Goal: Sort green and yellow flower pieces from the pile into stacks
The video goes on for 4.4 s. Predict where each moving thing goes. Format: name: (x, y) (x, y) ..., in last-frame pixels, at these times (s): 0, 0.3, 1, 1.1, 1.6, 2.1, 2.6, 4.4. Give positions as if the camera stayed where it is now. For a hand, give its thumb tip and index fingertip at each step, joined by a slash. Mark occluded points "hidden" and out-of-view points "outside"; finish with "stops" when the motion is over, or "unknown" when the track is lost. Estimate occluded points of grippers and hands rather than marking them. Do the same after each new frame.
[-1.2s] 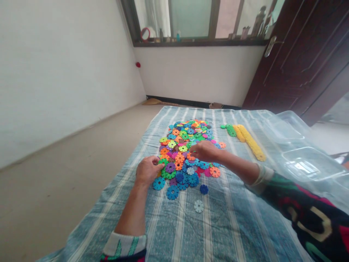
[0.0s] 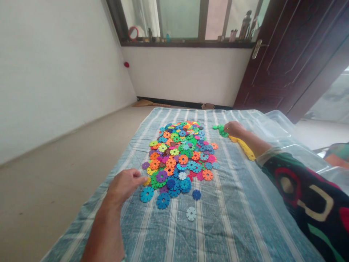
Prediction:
yellow flower piece: (147, 181) (148, 181) (149, 182) (149, 181) (149, 180) (152, 174) (222, 139) hidden
left hand: (146, 179)/(140, 183) (148, 180)/(143, 184) (150, 182)/(147, 184) (151, 182)/(147, 183) (152, 179)/(150, 180) (156, 173)/(153, 173) (156, 177)/(149, 182) (159, 186)/(153, 186)
right hand: (226, 131)/(224, 132) (228, 132)/(226, 133) (217, 139)/(216, 140) (211, 143)/(210, 145) (173, 172)/(173, 175) (154, 172)/(154, 173) (224, 138)/(222, 140) (231, 139)/(231, 141)

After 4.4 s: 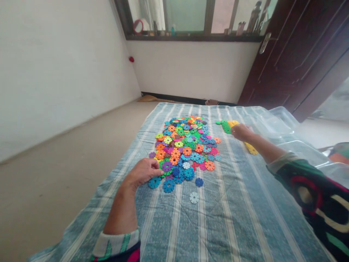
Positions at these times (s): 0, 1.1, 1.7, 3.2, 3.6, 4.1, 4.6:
large purple flower piece: (167, 167) (167, 167) (167, 167) (170, 163) (170, 160) (171, 167) (169, 169)
green flower piece: (161, 172) (166, 160) hidden hidden hidden hidden hidden
green flower piece: (167, 172) hidden hidden (173, 170) (191, 144) hidden hidden
left hand: (163, 173)/(158, 173) (166, 162)/(161, 164) (168, 173)/(162, 173) (171, 167)/(165, 168) (170, 163)/(165, 165) (171, 167)/(164, 173) (170, 168)/(162, 175)
right hand: (233, 134)/(232, 135) (170, 159)/(168, 161) (231, 129)/(229, 130) (179, 168)/(180, 170) (197, 145)/(197, 149) (232, 130)/(230, 131) (234, 130)/(233, 131)

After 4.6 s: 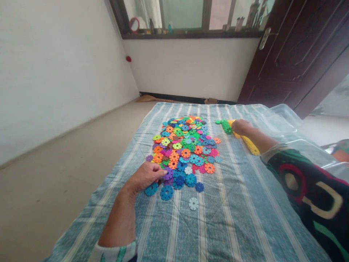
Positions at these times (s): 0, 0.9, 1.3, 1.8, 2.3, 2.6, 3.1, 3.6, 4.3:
small green flower piece: hidden (166, 164) (166, 164) (170, 161) (169, 159) (176, 155) (231, 135) (237, 137) (237, 135)
left hand: (168, 172)/(160, 180) (160, 170)/(157, 171) (162, 173)/(159, 172) (161, 176)/(159, 172) (157, 171)/(158, 168) (158, 170)/(159, 168) (161, 168)/(160, 167) unknown
right hand: (235, 129)/(233, 130) (198, 163)/(200, 167) (171, 166)/(171, 166) (173, 163)/(176, 162) (175, 158)/(176, 162) (180, 154)/(181, 159) (234, 135)/(230, 136) (240, 135)/(238, 136) (239, 133)/(238, 135)

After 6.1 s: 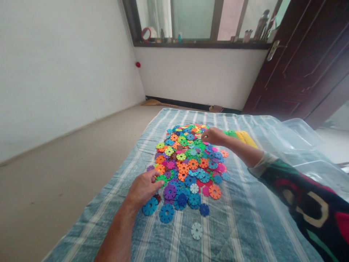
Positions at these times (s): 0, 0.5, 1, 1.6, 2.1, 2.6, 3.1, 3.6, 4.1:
green flower piece: (189, 153) (189, 154) (188, 153) (214, 130) (226, 133) stops
right hand: (204, 139)/(202, 141) (194, 153)/(190, 152) (191, 154)/(187, 153) (216, 130)/(214, 130) (229, 133)/(227, 133) (229, 131)/(226, 131) (228, 131)/(226, 131) (226, 138)/(223, 138) (228, 135)/(219, 131)

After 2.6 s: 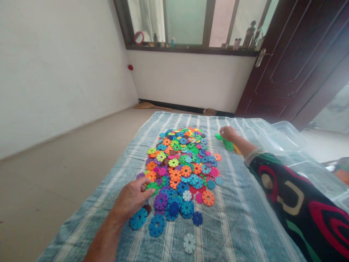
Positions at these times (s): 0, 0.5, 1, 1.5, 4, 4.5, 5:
left hand: (154, 189)/(152, 188) (155, 189)/(153, 189) (155, 189)/(152, 188) (156, 189)/(153, 189) (155, 190)/(153, 189) (156, 191)/(155, 188) (153, 185)/(155, 182)
right hand: (222, 135)/(220, 134) (222, 134)/(220, 135) (220, 142)/(216, 141) (221, 138)/(213, 134) (205, 156)/(204, 162) (191, 163)/(189, 162) (199, 162)/(196, 164)

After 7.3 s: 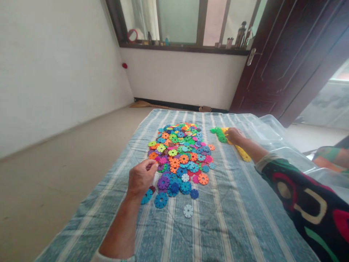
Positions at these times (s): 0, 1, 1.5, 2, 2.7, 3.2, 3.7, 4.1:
green flower piece: (165, 168) (164, 166) (164, 165) (166, 165) (194, 166) (213, 130) (220, 134) (221, 139)
left hand: (157, 165)/(157, 165) (164, 169)/(160, 169) (160, 166)/(159, 171) (160, 163)/(161, 171) (182, 169)/(181, 175) (167, 164)/(168, 169) stops
right hand: (227, 136)/(225, 138) (207, 164)/(204, 166) (207, 164)/(204, 166) (205, 164)/(201, 166) (198, 164)/(197, 167) (218, 127)/(215, 127) (225, 136)/(222, 138) (222, 143)/(217, 137)

